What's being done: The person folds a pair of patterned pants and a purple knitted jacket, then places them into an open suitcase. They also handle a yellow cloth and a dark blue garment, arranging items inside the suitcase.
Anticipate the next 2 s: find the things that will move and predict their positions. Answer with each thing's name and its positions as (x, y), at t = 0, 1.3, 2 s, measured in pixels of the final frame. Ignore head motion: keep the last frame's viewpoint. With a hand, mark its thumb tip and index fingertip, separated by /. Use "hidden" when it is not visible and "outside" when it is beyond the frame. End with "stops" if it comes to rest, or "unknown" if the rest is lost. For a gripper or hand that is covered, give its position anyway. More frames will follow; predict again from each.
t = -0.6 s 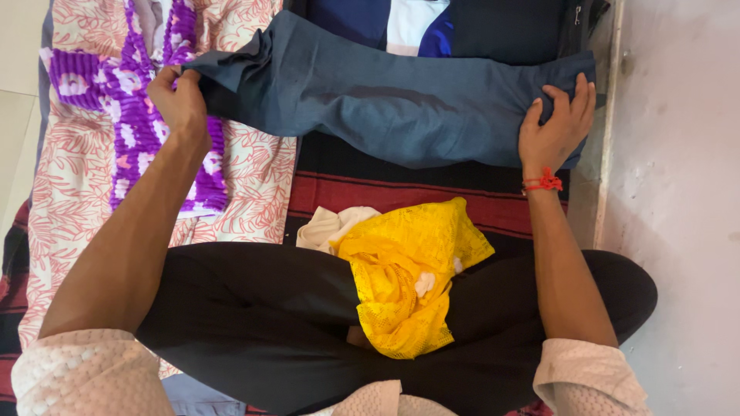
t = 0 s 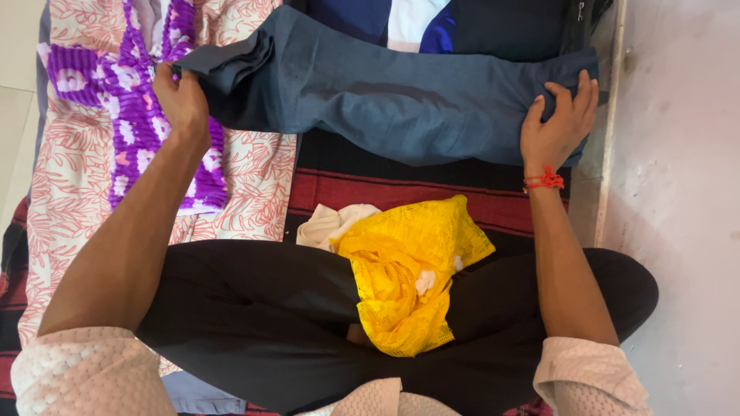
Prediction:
left hand: (187, 68)/(190, 68) (149, 81)/(161, 69) (277, 100)/(242, 53)
right hand: (540, 100)/(549, 88) (540, 102)/(548, 89) (547, 98)/(564, 80)

